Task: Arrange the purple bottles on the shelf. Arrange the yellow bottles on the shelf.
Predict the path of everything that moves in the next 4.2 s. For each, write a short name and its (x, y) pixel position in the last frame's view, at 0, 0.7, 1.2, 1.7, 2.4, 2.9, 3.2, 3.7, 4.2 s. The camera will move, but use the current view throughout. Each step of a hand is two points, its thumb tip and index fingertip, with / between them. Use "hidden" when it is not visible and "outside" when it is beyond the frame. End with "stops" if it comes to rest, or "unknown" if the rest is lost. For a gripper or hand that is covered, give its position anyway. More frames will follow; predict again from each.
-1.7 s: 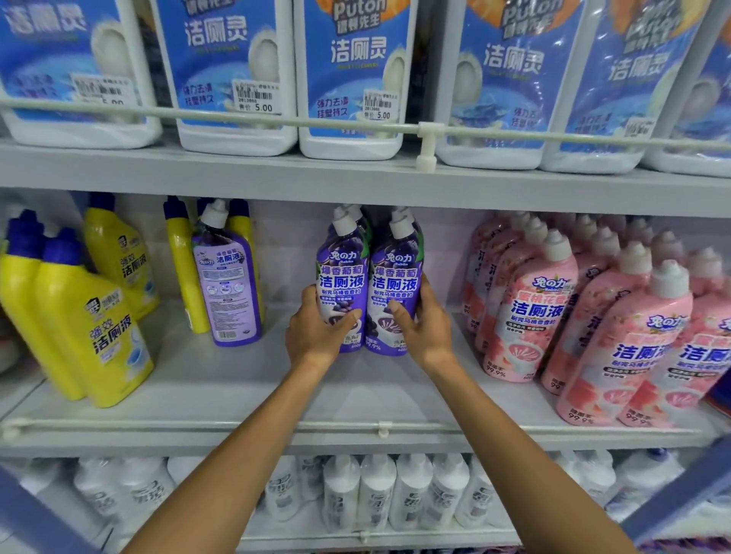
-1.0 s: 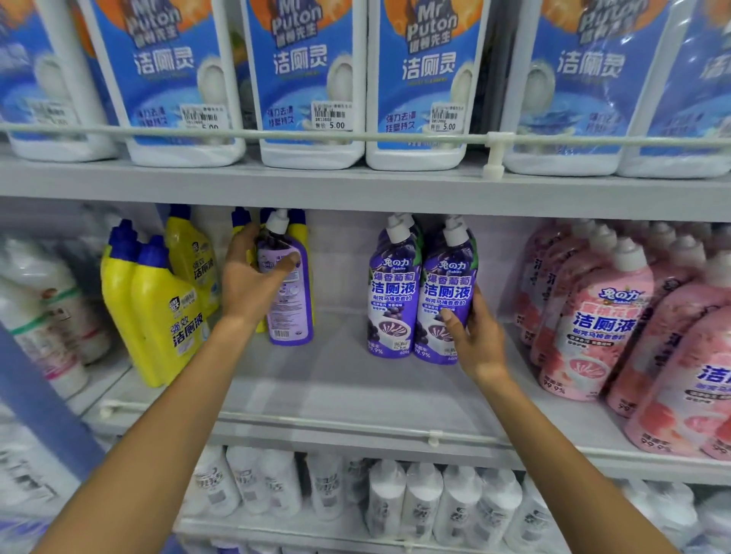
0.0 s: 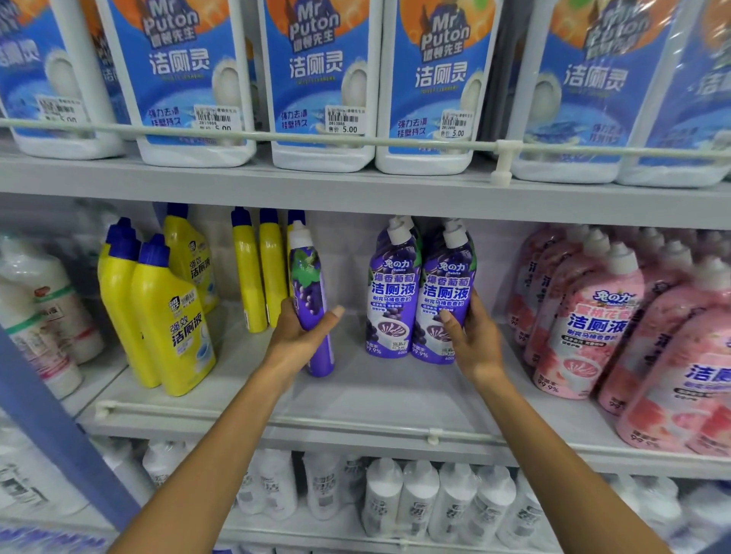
purple cleaner bottle: (311, 304) (388, 309) (397, 309) stops
yellow bottle with blue cap: (249, 274) (249, 274) (249, 274) (249, 274) (249, 274) (249, 274) (140, 252) (134, 233) (147, 242)
yellow bottle with blue cap: (273, 270) (273, 270) (273, 270) (273, 270) (273, 270) (273, 270) (273, 270) (257, 259) (222, 265)
yellow bottle with blue cap: (296, 228) (296, 228) (296, 228) (296, 228) (296, 228) (296, 228) (265, 268) (258, 263) (255, 269)
left hand: (345, 308)/(315, 302) (416, 347)/(376, 324) (428, 341)/(386, 321) (425, 339)/(393, 321) (286, 342)/(282, 324) (254, 278)/(222, 266) (270, 261)/(248, 255) (250, 275)/(209, 260) (260, 290)/(209, 282)
right hand: (441, 310)/(456, 289) (438, 308)/(457, 290) (443, 311)/(459, 290) (462, 303)/(455, 292) (426, 345)/(407, 329) (305, 275)/(304, 271) (285, 252)/(291, 258) (266, 260)/(283, 250) (272, 270)/(281, 262)

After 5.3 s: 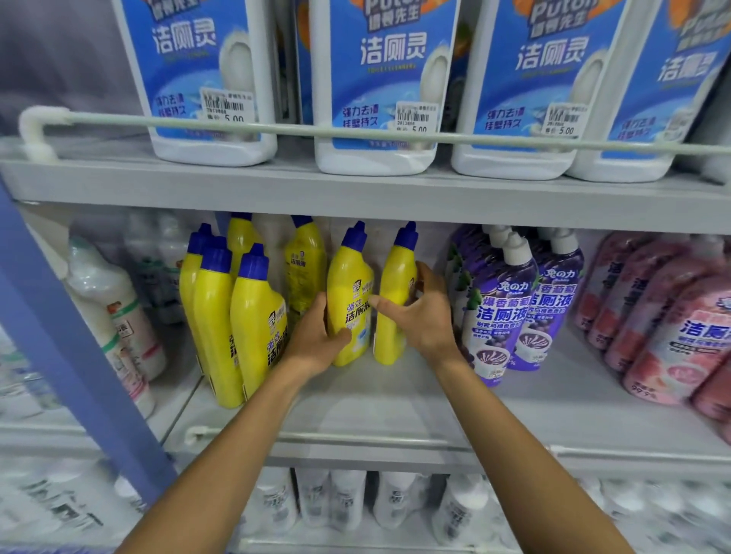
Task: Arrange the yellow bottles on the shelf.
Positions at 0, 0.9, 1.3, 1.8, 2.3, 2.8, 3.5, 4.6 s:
yellow bottle with blue cap: (348, 299) (353, 277) (343, 276) (347, 276) (339, 276) (340, 276) (340, 275) (342, 269)
yellow bottle with blue cap: (395, 298) (406, 278) (389, 278) (392, 277) (390, 277) (385, 278) (385, 276) (378, 258)
yellow bottle with blue cap: (259, 323) (259, 323) (259, 323) (259, 323) (259, 323) (259, 323) (259, 323) (259, 338)
left hand: (351, 333)/(344, 303) (351, 301)/(335, 283) (341, 294)/(324, 281) (350, 303)/(328, 290) (347, 310)/(322, 298) (349, 308)/(325, 291) (344, 293)/(333, 285) (212, 314)/(200, 302)
right hand: (367, 295)/(400, 275) (379, 268)/(425, 263) (368, 277)/(401, 266) (379, 282)/(403, 271) (387, 287)/(401, 280) (382, 286)/(396, 281) (406, 282)/(394, 293) (265, 286)/(270, 274)

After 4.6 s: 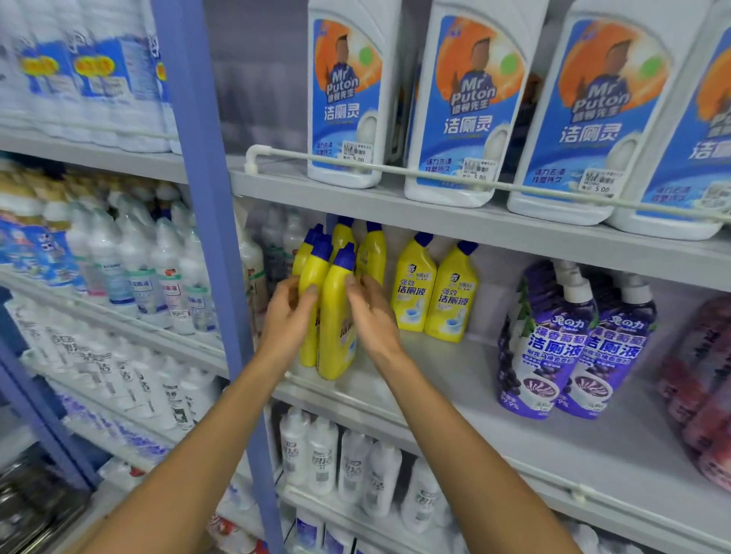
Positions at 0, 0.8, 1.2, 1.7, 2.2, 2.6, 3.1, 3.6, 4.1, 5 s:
yellow bottle with blue cap: (338, 316) (416, 325) (444, 325) (446, 320) (450, 315) (456, 307) (452, 300) (451, 298) (451, 299) (444, 294)
yellow bottle with blue cap: (312, 303) (367, 306) (393, 302) (394, 302) (392, 297) (405, 293) (409, 288) (409, 286) (408, 286) (401, 267)
yellow bottle with blue cap: (302, 263) (302, 263) (302, 263) (302, 263) (302, 263) (302, 263) (302, 263) (302, 263) (302, 263) (303, 281)
left hand: (312, 287)/(305, 278) (373, 311)/(361, 309) (409, 308)/(385, 299) (390, 307)/(388, 303) (383, 303)/(382, 295) (400, 307)/(398, 303) (411, 307)/(406, 296) (416, 308)/(407, 292) (412, 301)/(408, 291) (311, 269)/(289, 244)
right hand: (352, 273)/(357, 267) (397, 298)/(431, 286) (420, 310)/(463, 289) (418, 303)/(467, 295) (435, 318)/(466, 298) (443, 316)/(466, 308) (443, 310)/(462, 297) (437, 313)/(457, 299) (442, 308)/(454, 298) (374, 247)/(375, 241)

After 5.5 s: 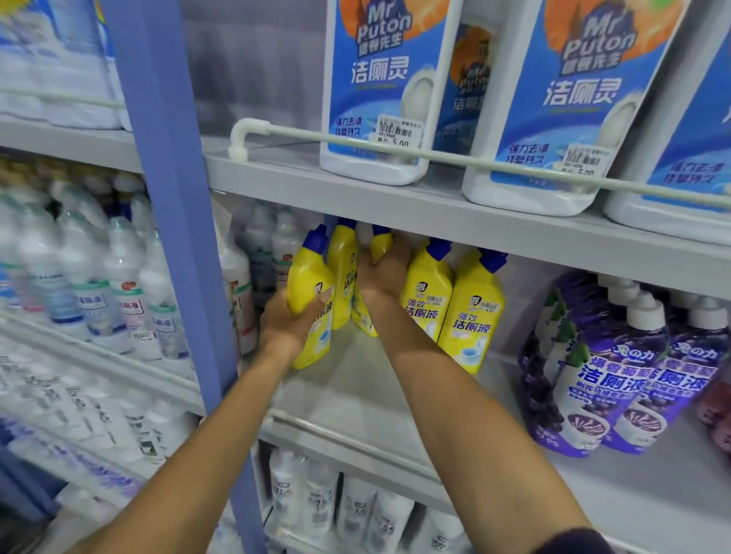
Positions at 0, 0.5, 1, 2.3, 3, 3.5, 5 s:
yellow bottle with blue cap: (371, 280) (372, 278) (406, 332) (471, 339) (470, 327) stops
yellow bottle with blue cap: (311, 300) (309, 304) (330, 322) (419, 322) (421, 314) (420, 311) (436, 318)
yellow bottle with blue cap: (342, 272) (342, 272) (342, 272) (342, 272) (342, 272) (342, 272) (407, 341)
left hand: (331, 289)/(317, 298) (325, 300)/(305, 297) (348, 325)/(329, 315) (422, 346)/(402, 329) (421, 338)/(412, 320) (417, 336)/(413, 320) (393, 336)/(392, 318)
right hand: (360, 238)/(392, 235) (364, 274)/(390, 276) (399, 329)/(424, 328) (447, 357)/(485, 353) (457, 357)/(468, 356) (455, 351)/(469, 358) (459, 357)/(475, 362)

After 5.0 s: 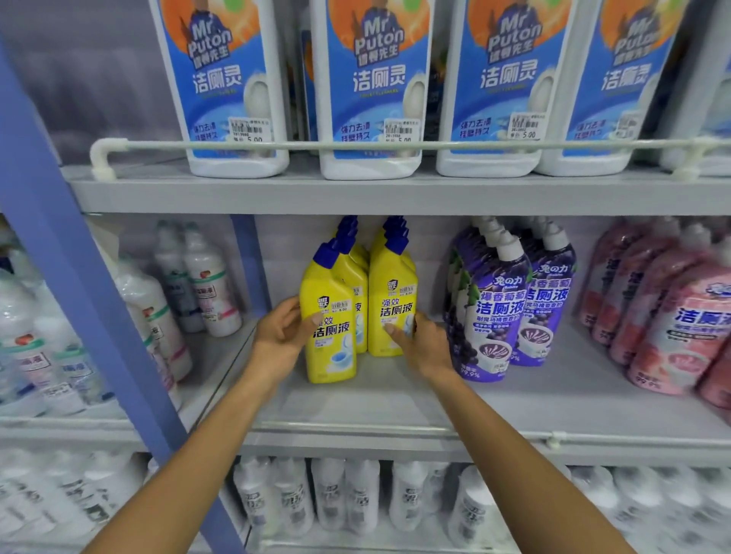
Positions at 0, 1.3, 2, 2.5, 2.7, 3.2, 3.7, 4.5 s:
yellow bottle with blue cap: (392, 299) (389, 301) (368, 299) stops
yellow bottle with blue cap: (380, 247) (378, 251) (354, 249) stops
yellow bottle with blue cap: (347, 254) (356, 253) (332, 252) stops
yellow bottle with blue cap: (355, 295) (358, 270) (336, 267) stops
yellow bottle with blue cap: (328, 319) (338, 296) (303, 297) (290, 300) (287, 301) (288, 306) (293, 308) (287, 306)
left hand: (320, 320)/(316, 305) (355, 314)/(340, 287) (331, 316)/(320, 289) (323, 314)/(314, 299) (320, 317)/(310, 301) (326, 318)/(311, 300) (332, 340)/(306, 312) (327, 344)/(308, 316)
right hand: (386, 325)/(403, 326) (419, 259)/(395, 270) (397, 258)/(372, 270) (396, 257)/(372, 269) (371, 262)/(379, 262) (353, 292)/(371, 275) (352, 316)/(372, 300) (362, 324)/(394, 304)

